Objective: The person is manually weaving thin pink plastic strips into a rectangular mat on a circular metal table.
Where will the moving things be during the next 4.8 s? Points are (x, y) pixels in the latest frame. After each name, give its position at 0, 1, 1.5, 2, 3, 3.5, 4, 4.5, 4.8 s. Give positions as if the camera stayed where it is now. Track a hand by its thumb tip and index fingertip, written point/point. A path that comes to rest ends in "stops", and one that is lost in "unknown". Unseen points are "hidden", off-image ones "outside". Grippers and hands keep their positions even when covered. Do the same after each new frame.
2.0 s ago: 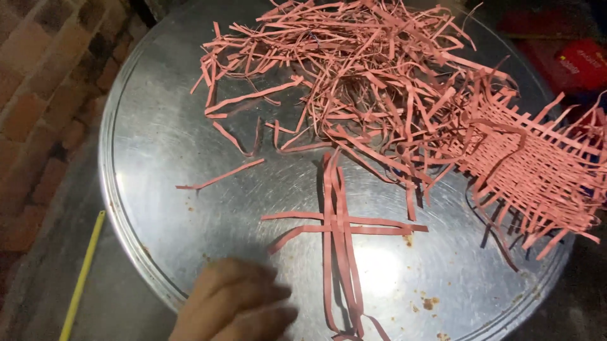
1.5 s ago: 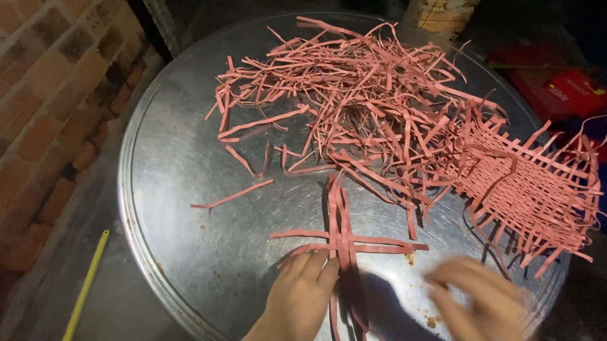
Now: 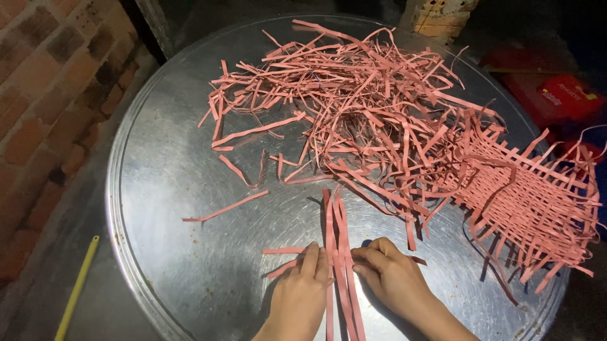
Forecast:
flat pink plastic strip: (377, 189) (377, 189) (377, 189) (362, 177) (420, 96) (457, 94) (463, 98) (463, 105) (399, 157)
left hand: (329, 279)/(320, 251) (352, 285)/(339, 253) stops
right hand: (356, 266)/(353, 251) (357, 266)/(353, 253) (361, 253)/(356, 241) (362, 177)/(356, 163) (438, 112)/(439, 116) (485, 92)/(503, 72) (496, 80)/(499, 88) (472, 103)/(469, 105) (408, 156)/(393, 151)

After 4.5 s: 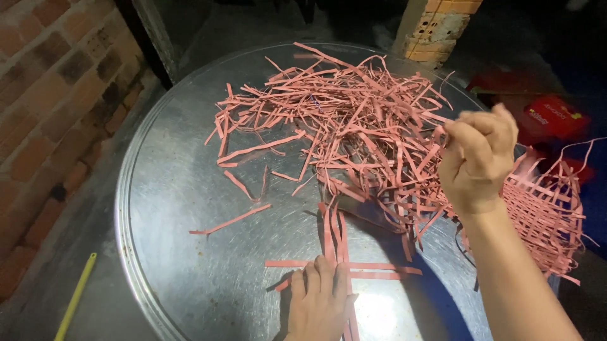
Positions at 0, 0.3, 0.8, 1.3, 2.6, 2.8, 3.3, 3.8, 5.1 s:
flat pink plastic strip: (444, 126) (391, 172) (366, 216) (361, 220) (369, 222) (368, 220) (353, 242) (351, 253) (349, 253)
right hand: (453, 124)/(450, 126) (400, 171)/(387, 167) (361, 213)/(362, 224) (351, 211)/(353, 216) (344, 217)/(350, 217) (359, 200)/(346, 220) (351, 239)/(336, 244) (355, 249)/(345, 238) (357, 260)/(360, 261)

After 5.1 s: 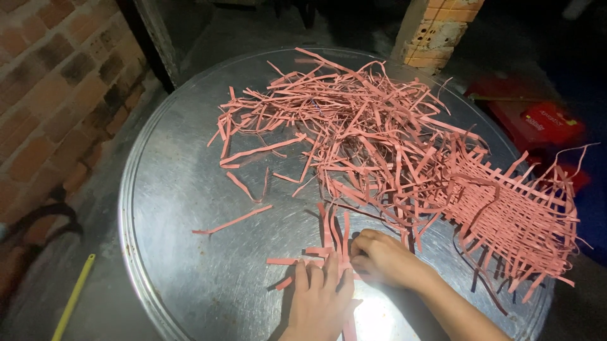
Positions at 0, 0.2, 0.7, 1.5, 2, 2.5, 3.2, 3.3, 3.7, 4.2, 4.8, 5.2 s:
flat pink plastic strip: (349, 254) (349, 257) (349, 258) (348, 256) (346, 254) (338, 255) (333, 261) (333, 263) (337, 265) (350, 250) (352, 255) (351, 258)
left hand: (356, 300)/(346, 275) (357, 300)/(344, 276) (357, 300)/(347, 274) (346, 289)/(346, 274) (354, 304)/(347, 276) (353, 290)/(346, 274) (346, 291)/(337, 295) (346, 292)/(337, 296) (354, 297)/(339, 287) (356, 291)/(339, 278) (359, 298)/(344, 275) (360, 300)/(344, 272)
right hand: (357, 260)/(361, 261) (364, 263)/(362, 261) (365, 262)/(365, 263) (357, 264)/(362, 255) (357, 260)/(359, 261) (340, 256)/(331, 260) (334, 262)/(335, 260) (339, 267)/(336, 261) (332, 267)/(333, 259) (329, 258)/(333, 259) (329, 261)/(343, 258) (334, 262)/(345, 259)

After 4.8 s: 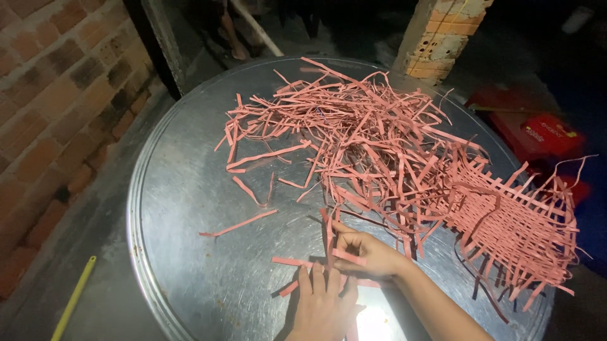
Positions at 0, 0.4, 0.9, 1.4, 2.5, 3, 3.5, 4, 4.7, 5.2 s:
flat pink plastic strip: (356, 260) (355, 263) (358, 264) (365, 253) (348, 254) (347, 241) (352, 236) (339, 241) (339, 259) (348, 265)
right hand: (334, 265)/(347, 262) (338, 266)/(349, 263) (336, 261)/(356, 257) (344, 252)/(352, 252) (333, 246)/(335, 255) (341, 243)/(340, 247) (334, 245)/(342, 251) (329, 243)/(329, 258) (349, 251)/(335, 233) (358, 277)/(353, 271)

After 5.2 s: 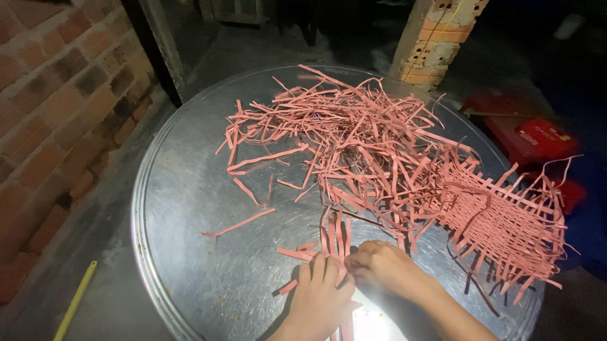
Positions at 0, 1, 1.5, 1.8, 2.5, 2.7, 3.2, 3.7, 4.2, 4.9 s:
left hand: (359, 302)/(348, 275) (314, 288)/(327, 273) (307, 286)/(324, 274) (312, 282)/(323, 278) (325, 289)/(324, 278) (328, 293)/(323, 279) (327, 288)/(326, 284) (341, 291)/(333, 286) (334, 295)/(330, 287) (337, 293)/(332, 289)
right hand: (354, 271)/(350, 266) (361, 278)/(354, 265) (356, 277)/(355, 266) (359, 276)/(354, 266) (341, 297)/(335, 257) (338, 300)/(334, 258) (339, 298)/(334, 260) (338, 297)/(342, 269) (346, 303)/(345, 263) (343, 296)/(342, 273)

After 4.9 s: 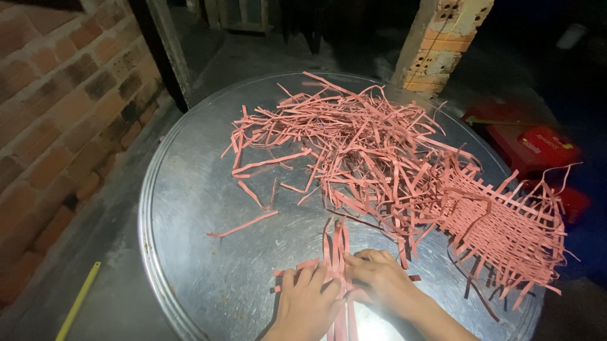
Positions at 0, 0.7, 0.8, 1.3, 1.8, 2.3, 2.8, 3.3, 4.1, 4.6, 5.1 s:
long pink plastic strip: (419, 173) (419, 173) (419, 173) (419, 173) (419, 173) (419, 173) (419, 173) (419, 173) (416, 169) (426, 150) (479, 148)
left hand: (338, 293)/(333, 289) (334, 298)/(332, 290) (334, 298)/(331, 290) (324, 287)/(328, 284) (322, 284)/(328, 285) (329, 286)/(331, 287) (345, 287)/(343, 277) (335, 287)/(342, 275) (341, 281)/(344, 274) stops
right hand: (344, 296)/(343, 274) (347, 283)/(345, 278) (348, 284)/(346, 279) (350, 284)/(346, 276) (349, 284)/(346, 276) (350, 284)/(345, 275) (351, 282)/(342, 277) (358, 277)/(345, 256) (404, 191)/(407, 180) (423, 171)/(423, 177) (456, 154)/(441, 162)

